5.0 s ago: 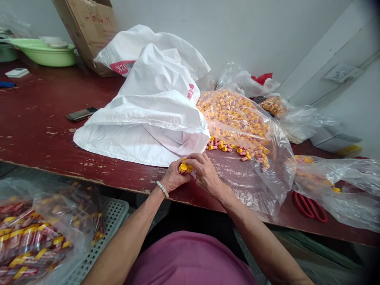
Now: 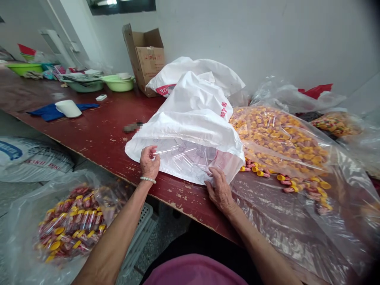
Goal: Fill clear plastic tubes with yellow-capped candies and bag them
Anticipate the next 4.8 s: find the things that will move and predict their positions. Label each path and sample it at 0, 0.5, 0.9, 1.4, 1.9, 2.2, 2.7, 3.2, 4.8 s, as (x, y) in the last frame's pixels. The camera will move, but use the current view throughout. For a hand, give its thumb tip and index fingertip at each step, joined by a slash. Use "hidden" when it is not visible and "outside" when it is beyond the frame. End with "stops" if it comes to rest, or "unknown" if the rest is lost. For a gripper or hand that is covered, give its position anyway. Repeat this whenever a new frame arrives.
bunch of clear plastic tubes: hidden hidden (160, 175) (167, 177) (182, 183) (189, 189) (163, 182) (173, 179) (190, 191)
left hand: (158, 156)/(157, 147) (152, 166)/(150, 154) (159, 178)/(160, 171) (163, 173)/(164, 172) (180, 189)/(183, 178) (197, 202)/(197, 180) (176, 186)/(167, 180) (186, 184)/(180, 174) (203, 195)/(194, 181)
right hand: (209, 181)/(209, 168) (218, 191)/(214, 181) (176, 180)/(168, 170) (171, 183)/(169, 174) unknown

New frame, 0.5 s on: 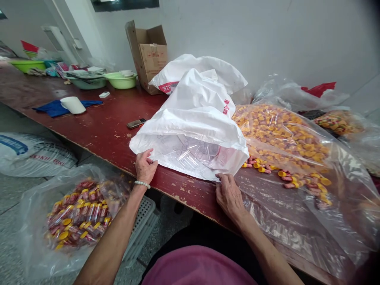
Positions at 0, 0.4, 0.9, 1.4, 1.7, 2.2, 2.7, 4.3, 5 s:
bunch of clear plastic tubes: hidden (164, 169) (171, 170) (186, 176) (193, 182) (168, 175) (177, 172) (193, 184) (213, 193)
left hand: (155, 161)/(153, 150) (162, 172)/(164, 165) (168, 167)/(168, 166) (184, 182)/(186, 171) (201, 194)/(200, 174) (180, 179)/(171, 174) (190, 177)/(183, 168) (206, 188)/(197, 175) (220, 199)/(220, 187)
right hand: (220, 185)/(216, 176) (179, 174)/(172, 164) (175, 177)/(173, 168) unknown

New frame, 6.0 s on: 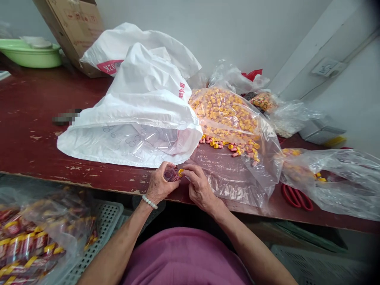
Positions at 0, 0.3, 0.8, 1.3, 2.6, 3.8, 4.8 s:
bunch of clear plastic tubes: (172, 173) (173, 173) (172, 173) (177, 173) (185, 173) (185, 170) (189, 172)
yellow-capped candy: (180, 172) (182, 172) (181, 172) (184, 177) (246, 171) stops
left hand: (179, 179)/(175, 168) (179, 179)/(175, 167) (180, 180)/(176, 167) (178, 181)/(181, 169) (193, 178)/(191, 168) (190, 177)/(189, 167) (193, 178)/(193, 170)
right hand: (195, 177)/(183, 172) (194, 170)/(187, 163) (188, 176)/(184, 171) (191, 179)/(189, 182) (217, 146)/(215, 144) (213, 144)/(211, 141) (205, 162)/(197, 162)

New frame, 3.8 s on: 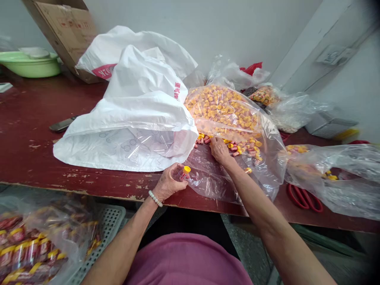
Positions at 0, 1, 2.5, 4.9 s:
right hand: (211, 144)/(209, 141) (200, 165)/(193, 165) (202, 147)/(197, 144) unknown

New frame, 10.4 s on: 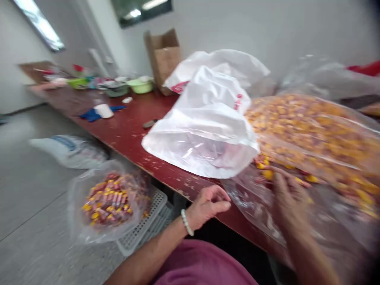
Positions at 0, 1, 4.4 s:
yellow-capped candy: hidden (185, 176) (115, 182)
left hand: (232, 207)/(230, 203) (190, 165)/(192, 171) (125, 181)/(119, 174)
right hand: (265, 171)/(261, 166) (315, 230)/(310, 219) (207, 160)/(207, 159)

